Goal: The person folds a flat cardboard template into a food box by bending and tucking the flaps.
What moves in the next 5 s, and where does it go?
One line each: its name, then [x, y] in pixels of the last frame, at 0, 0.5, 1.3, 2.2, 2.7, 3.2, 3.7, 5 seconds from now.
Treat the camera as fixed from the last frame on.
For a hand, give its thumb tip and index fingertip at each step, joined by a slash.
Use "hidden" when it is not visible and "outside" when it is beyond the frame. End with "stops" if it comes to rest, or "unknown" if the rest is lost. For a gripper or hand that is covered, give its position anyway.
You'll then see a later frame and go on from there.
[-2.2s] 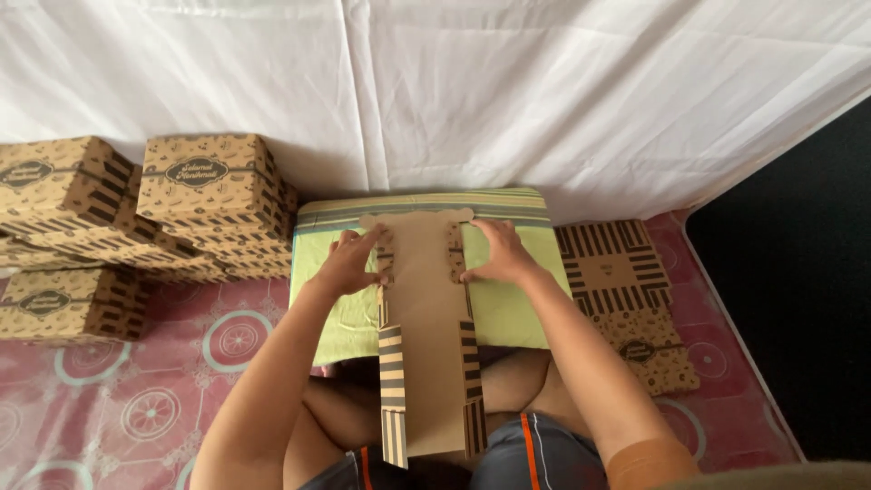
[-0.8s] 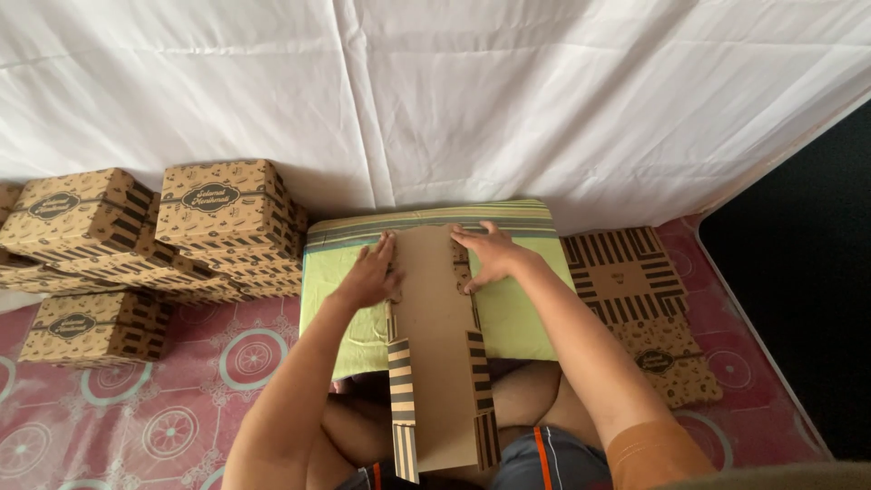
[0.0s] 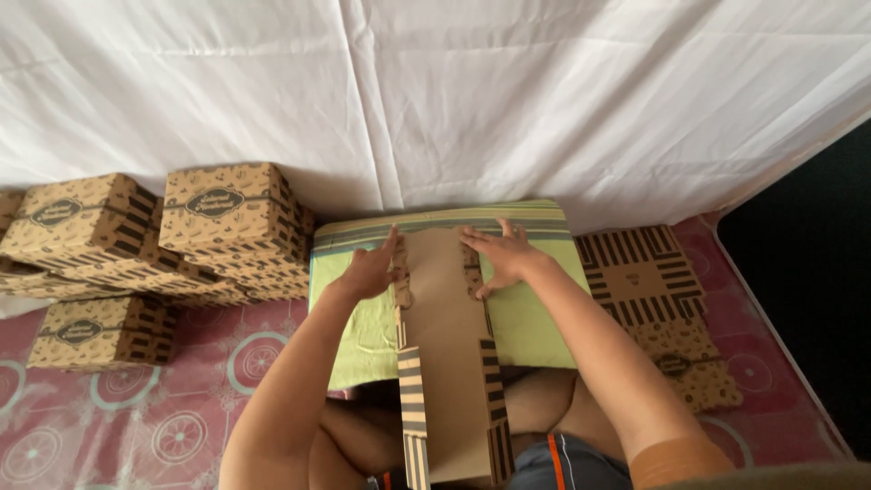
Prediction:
brown cardboard food box template: [446, 344] [447, 347] [443, 344] [443, 343] [449, 342] [451, 316] [455, 299] [444, 291]
left hand: [400, 278]/[394, 230] [403, 300]/[398, 236] [408, 306]/[399, 233] [391, 308]/[374, 275] [411, 426]/[408, 405] [425, 406]/[421, 390] [428, 375]/[425, 365] [419, 380]/[396, 339]
right hand: [475, 300]/[461, 239] [475, 302]/[462, 240] [474, 296]/[464, 238] [491, 283]/[506, 256] [523, 404]/[511, 399] [511, 405]/[508, 385] [505, 352]/[504, 356] [503, 369]/[503, 324]

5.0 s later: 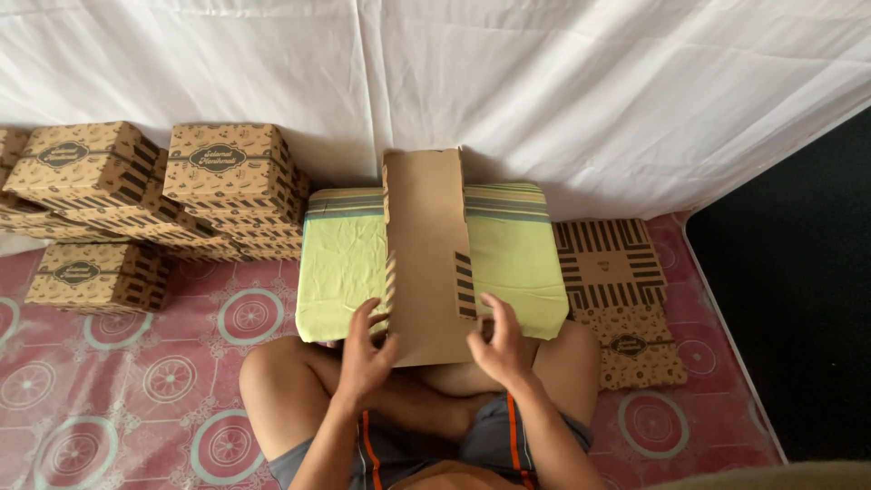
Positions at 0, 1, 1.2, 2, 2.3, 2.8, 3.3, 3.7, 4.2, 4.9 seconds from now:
brown cardboard food box template: [427, 259] [426, 258] [427, 257] [426, 252] [430, 252] [428, 250] [423, 246] [425, 242] stops
left hand: [396, 339]/[378, 299] [399, 351]/[424, 323] [399, 355]/[419, 313] [407, 350]/[370, 287] [411, 351]/[391, 295] [396, 343]/[392, 320] [396, 327]/[393, 322] [412, 307]/[386, 281] [408, 309]/[411, 311] [424, 292]/[413, 273]
right hand: [475, 335]/[480, 294] [486, 310]/[478, 295] [495, 312]/[485, 297] [517, 328]/[490, 293] [472, 313]/[488, 300] [493, 348]/[478, 320] [469, 324]/[466, 315] [455, 302]/[463, 296] [442, 317]/[442, 311] [442, 299]/[440, 282]

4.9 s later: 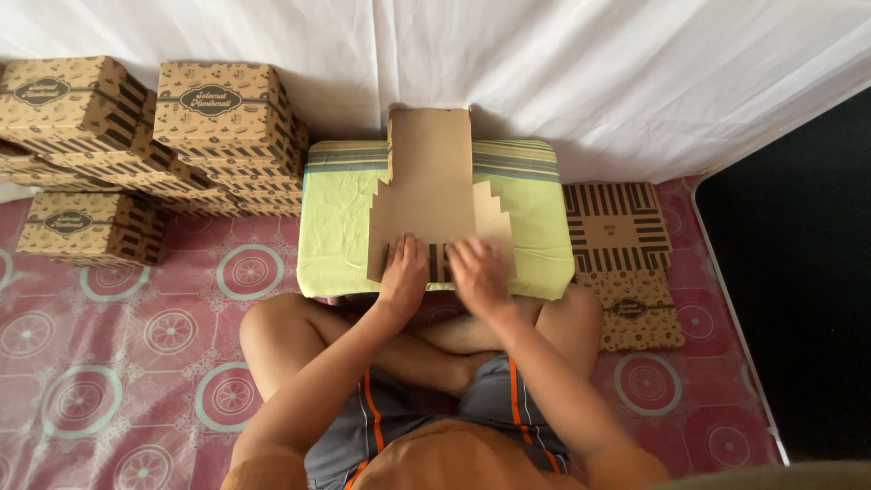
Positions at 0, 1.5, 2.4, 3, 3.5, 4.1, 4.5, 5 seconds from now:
left hand: [429, 257]/[418, 237] [401, 266]/[416, 257] [366, 284]/[395, 252] [388, 299]/[399, 261] [484, 283]/[473, 263] [482, 278]/[476, 255] [472, 274]/[474, 258] [479, 264]/[468, 253]
right hand: [447, 263]/[446, 246] [466, 285]/[460, 249] [486, 283]/[486, 259] [494, 273]/[519, 228] [507, 270]/[516, 250] [493, 263]/[508, 252] [492, 261]/[503, 252] [488, 259]/[500, 252]

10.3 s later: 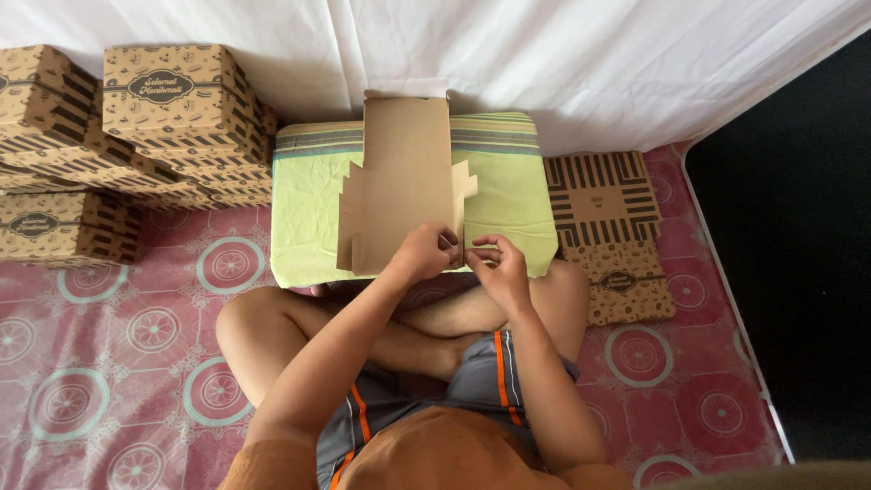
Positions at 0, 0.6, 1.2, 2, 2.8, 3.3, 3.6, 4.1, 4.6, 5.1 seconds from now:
left hand: [454, 251]/[453, 244] [454, 252]/[453, 244] [465, 245]/[442, 223] [442, 262]/[454, 227] [376, 263]/[377, 240] [380, 279]/[355, 257] [380, 274]/[361, 259] [348, 266]/[344, 257] [341, 266]/[335, 250] [355, 261]/[337, 252]
right hand: [467, 257]/[475, 242] [461, 261]/[471, 244] [460, 270]/[466, 248] [454, 265]/[473, 250] [457, 264]/[464, 264] [456, 265]/[481, 251] [403, 273]/[410, 264] [351, 263]/[370, 252] [353, 262]/[369, 251] [353, 261]/[363, 249]

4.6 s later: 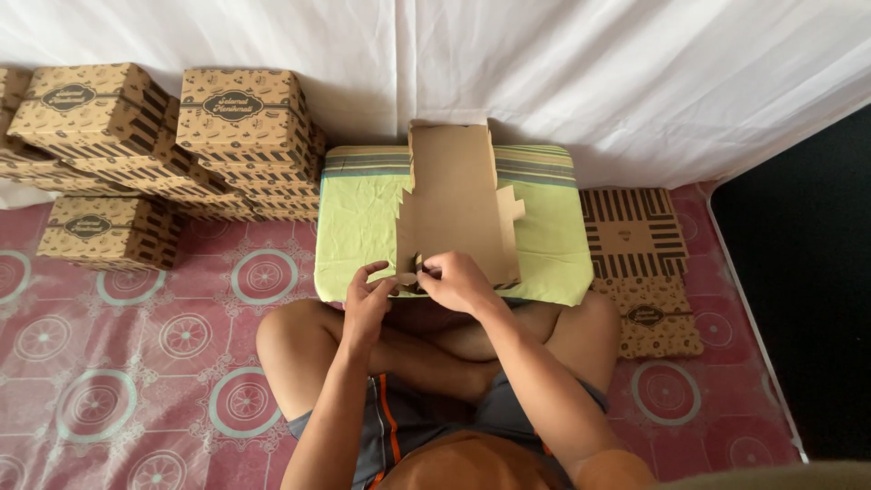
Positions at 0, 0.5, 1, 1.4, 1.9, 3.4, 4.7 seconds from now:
left hand: [394, 282]/[387, 266] [407, 277]/[387, 267] [410, 269]/[384, 262] stops

